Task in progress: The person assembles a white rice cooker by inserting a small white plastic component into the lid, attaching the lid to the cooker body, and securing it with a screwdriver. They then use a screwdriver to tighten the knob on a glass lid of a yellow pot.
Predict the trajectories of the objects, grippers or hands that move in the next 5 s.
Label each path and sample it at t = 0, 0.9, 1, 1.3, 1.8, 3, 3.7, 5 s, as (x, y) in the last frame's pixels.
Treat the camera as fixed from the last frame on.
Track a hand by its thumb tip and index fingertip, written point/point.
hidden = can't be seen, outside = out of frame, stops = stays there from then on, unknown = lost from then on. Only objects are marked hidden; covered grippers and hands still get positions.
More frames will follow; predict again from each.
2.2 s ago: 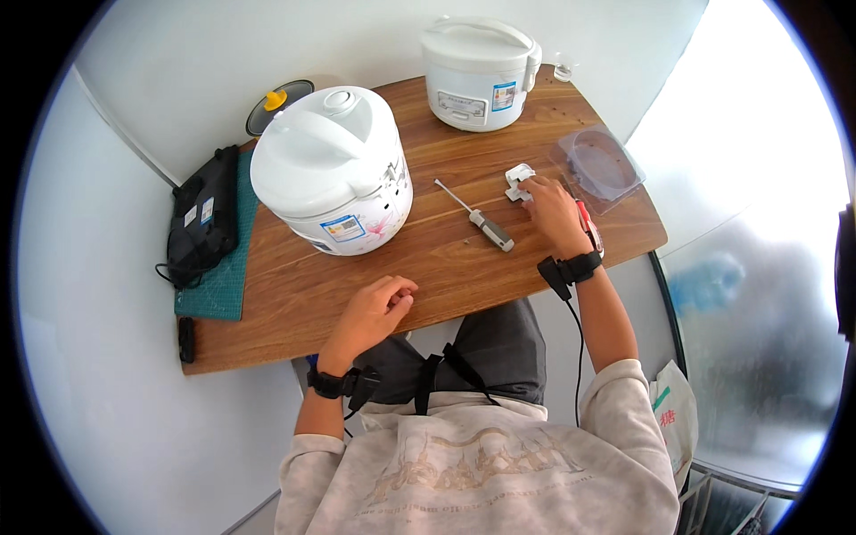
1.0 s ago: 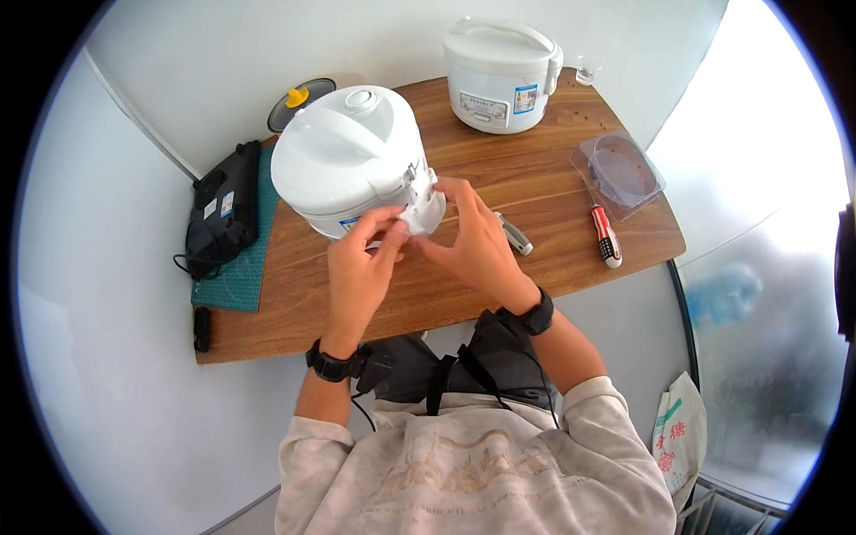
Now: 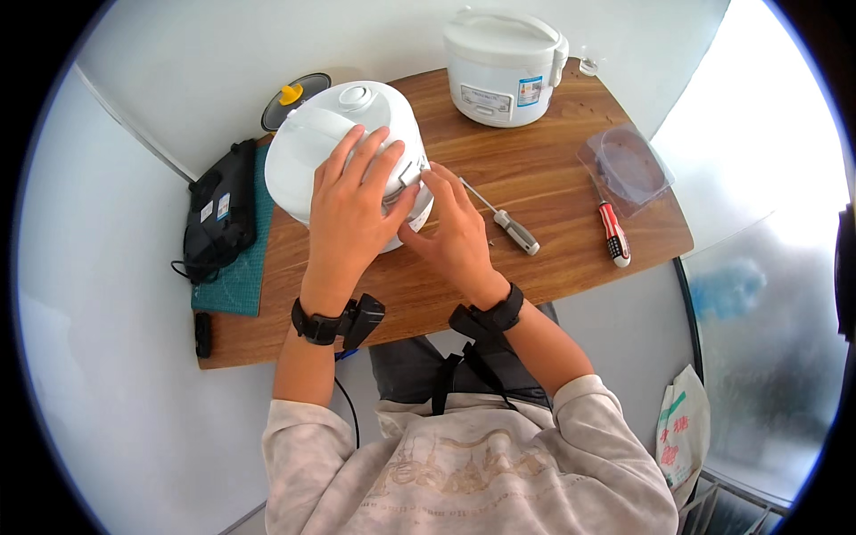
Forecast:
small white plastic cover piece: (419, 199) (416, 202) (417, 202) (417, 193) (413, 182) (413, 188) stops
small metal screw: (491, 245) (491, 245) (491, 245) (491, 245) hidden (439, 217) (412, 187) (411, 187)
left hand: (406, 187)/(400, 146) (405, 185)/(402, 148) (405, 184)/(402, 149) (405, 182)/(398, 148) (399, 185)/(403, 143) (396, 191)/(415, 154) stops
right hand: (404, 222)/(423, 174) (403, 219)/(419, 174) (403, 220)/(420, 175) (405, 218)/(425, 171) (454, 213)/(464, 178) (441, 224)/(447, 216) (416, 191)/(416, 183) (414, 182)/(427, 184)

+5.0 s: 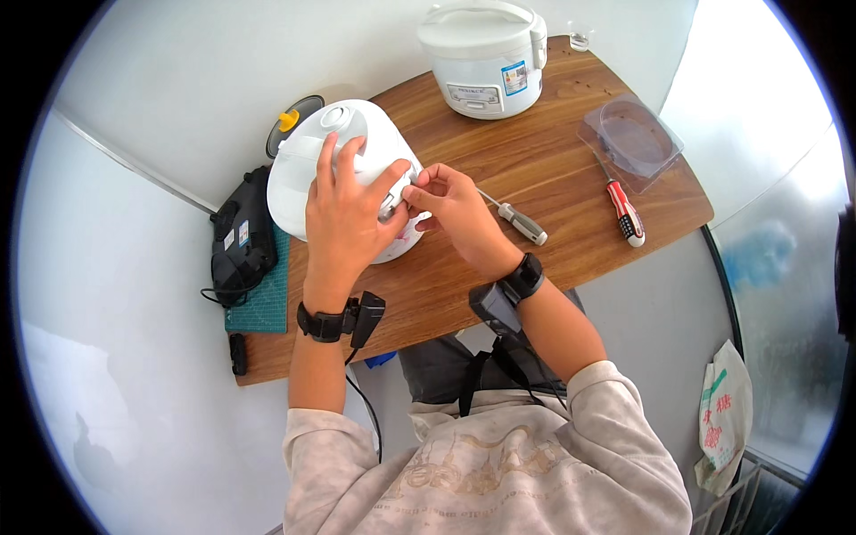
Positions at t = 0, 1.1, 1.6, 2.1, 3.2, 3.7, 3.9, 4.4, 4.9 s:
red stars-and-stripes screwdriver: (622, 207) (622, 207) (621, 201) (536, 221) (498, 219) (494, 225) (490, 227) (489, 230) (492, 221)
right hand: (407, 189)/(421, 189) (525, 200)/(530, 195) (626, 226)/(635, 201) (569, 240)/(558, 214) (527, 250)/(533, 208) (521, 240)/(534, 214) (516, 254)/(534, 222) (506, 259)/(528, 226) (510, 249)/(528, 213)

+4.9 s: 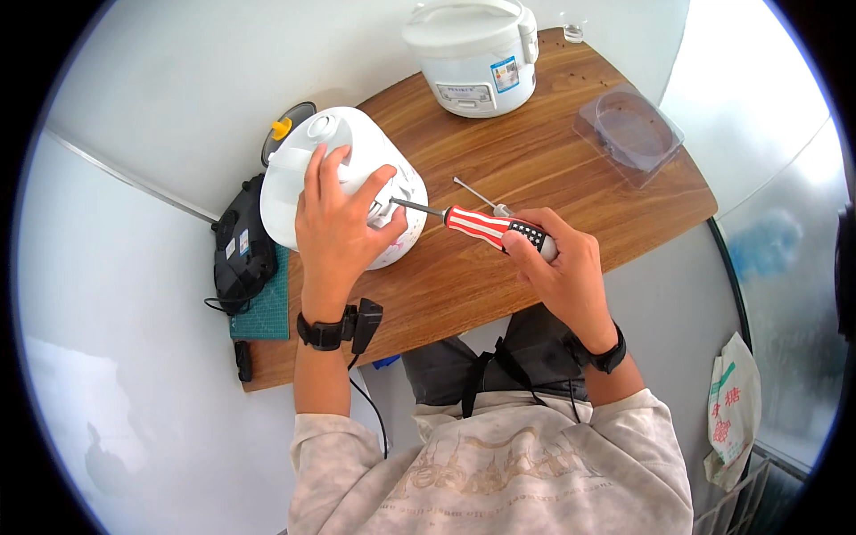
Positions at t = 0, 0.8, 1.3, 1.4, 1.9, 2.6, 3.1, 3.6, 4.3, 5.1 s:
red stars-and-stripes screwdriver: (481, 226) (479, 231) (475, 237) (474, 238) (474, 231) (472, 220) (469, 222) (469, 225) (466, 233) (468, 249)
right hand: (501, 254)/(519, 216) (502, 257)/(521, 224) (498, 253)/(513, 226) (495, 254)/(510, 224) (497, 255)/(510, 226) (497, 248)/(514, 224) (490, 242)/(505, 223) (490, 247)/(506, 227) (481, 250)/(494, 239) (489, 234)/(481, 268)

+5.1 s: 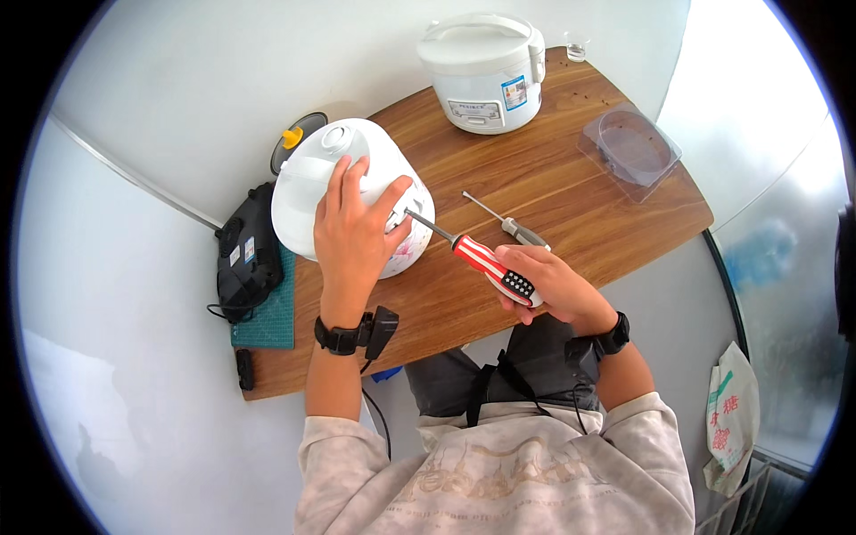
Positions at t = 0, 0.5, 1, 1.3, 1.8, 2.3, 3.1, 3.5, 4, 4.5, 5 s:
white rice cooker with pink flower print: (353, 197) (354, 196) (353, 199) (355, 199) (361, 176) (375, 129) (385, 103) stops
small white plastic cover piece: (408, 210) (416, 219) (408, 211) (409, 212) (407, 190) (405, 144) (408, 108) (401, 111) stops
red stars-and-stripes screwdriver: (483, 259) (489, 272) (583, 225) (599, 207) (593, 208) (594, 209) (597, 209) (592, 209) stops
yellow pot with handle: hidden hidden hidden hidden hidden (305, 165) (305, 165) (308, 165) (308, 169) (336, 215) (344, 226)
glass lid with yellow knob: (296, 140) (296, 140) (296, 140) (296, 140) (296, 140) (296, 140) (296, 140) (293, 146) (292, 148) (309, 193) (327, 200)
left hand: (399, 218)/(406, 182) (404, 227)/(413, 194) (397, 216)/(395, 185) (319, 264)/(282, 246) (381, 237)/(328, 211) (385, 175)/(339, 155) (380, 146)/(352, 134) (301, 177)/(290, 162) (296, 178)/(297, 169) (332, 234)/(332, 218) (324, 194)/(314, 181)
right hand: (501, 246)/(491, 279) (514, 257)/(500, 295) (593, 231)/(599, 238) (601, 217)/(613, 213) stops

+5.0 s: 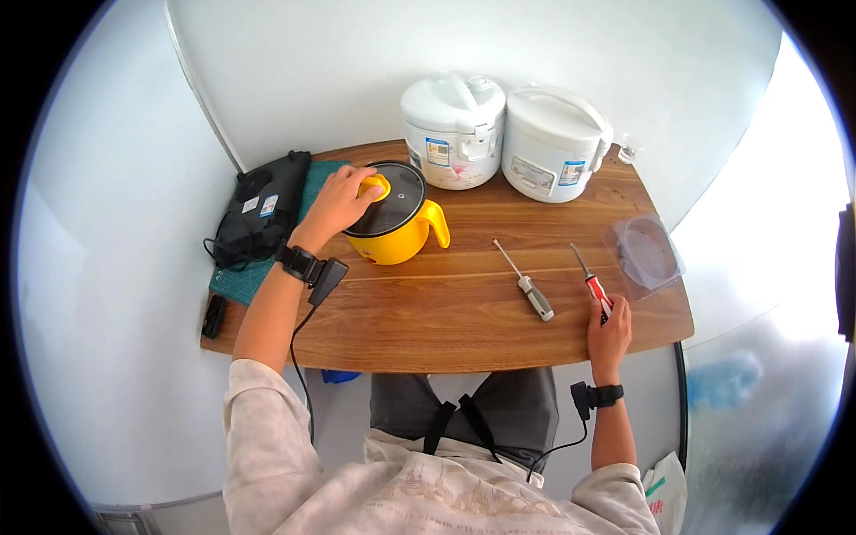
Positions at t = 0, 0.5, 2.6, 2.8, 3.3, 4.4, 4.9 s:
grey-handled screwdriver: (528, 289) (528, 289) (552, 297) (527, 346) (492, 357) (490, 359) (483, 366)
glass lid with yellow knob: (379, 194) (375, 175) (450, 287) (446, 286) (438, 283) (436, 283) (442, 290)
left hand: (375, 187)/(370, 171) (370, 170)/(363, 157) (460, 266)/(477, 281) (456, 265)/(474, 283) (446, 261)/(467, 277) (446, 261)/(460, 274) (448, 280)/(451, 286)
right hand: (599, 301)/(609, 301) (594, 303)/(605, 299) (552, 311)/(563, 298) (531, 353)/(533, 341) (503, 357)/(490, 354) (504, 354)/(484, 353) (498, 362)/(478, 353)

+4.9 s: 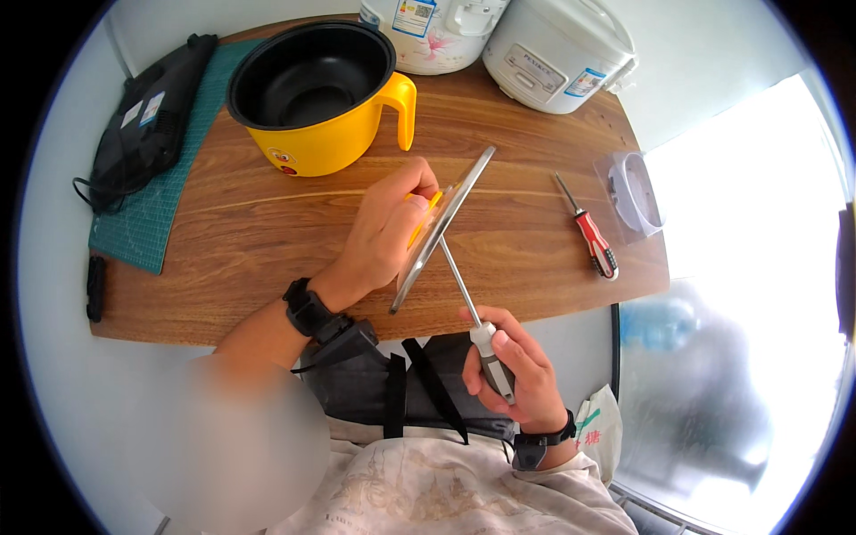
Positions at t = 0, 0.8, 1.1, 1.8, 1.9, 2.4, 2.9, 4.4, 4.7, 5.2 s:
grey-handled screwdriver: (484, 338) (505, 313) (518, 306) (552, 292) (552, 292) (513, 319) (479, 323) (539, 286) (539, 281) (488, 318)
glass lid with yellow knob: (436, 223) (423, 223) (423, 230) (430, 260) (430, 259) (419, 206) (419, 208) (429, 238) (430, 231) (410, 206)
left hand: (420, 199)/(420, 208) (420, 181)/(435, 215) (421, 183)/(440, 220) (441, 230)/(453, 251) (443, 224)/(454, 249) (409, 164)/(434, 193) (406, 165)/(431, 192) (427, 192)/(439, 230) (428, 186)/(440, 223) (415, 211)/(414, 179)
right hand: (500, 330)/(463, 313) (505, 322)/(492, 293) (516, 322)/(507, 287) (567, 310)/(531, 276) (567, 309)/(533, 274) (522, 316)/(498, 297) (493, 313)/(462, 303) (547, 304)/(524, 269) (549, 302)/(525, 265) (503, 306)/(468, 300)

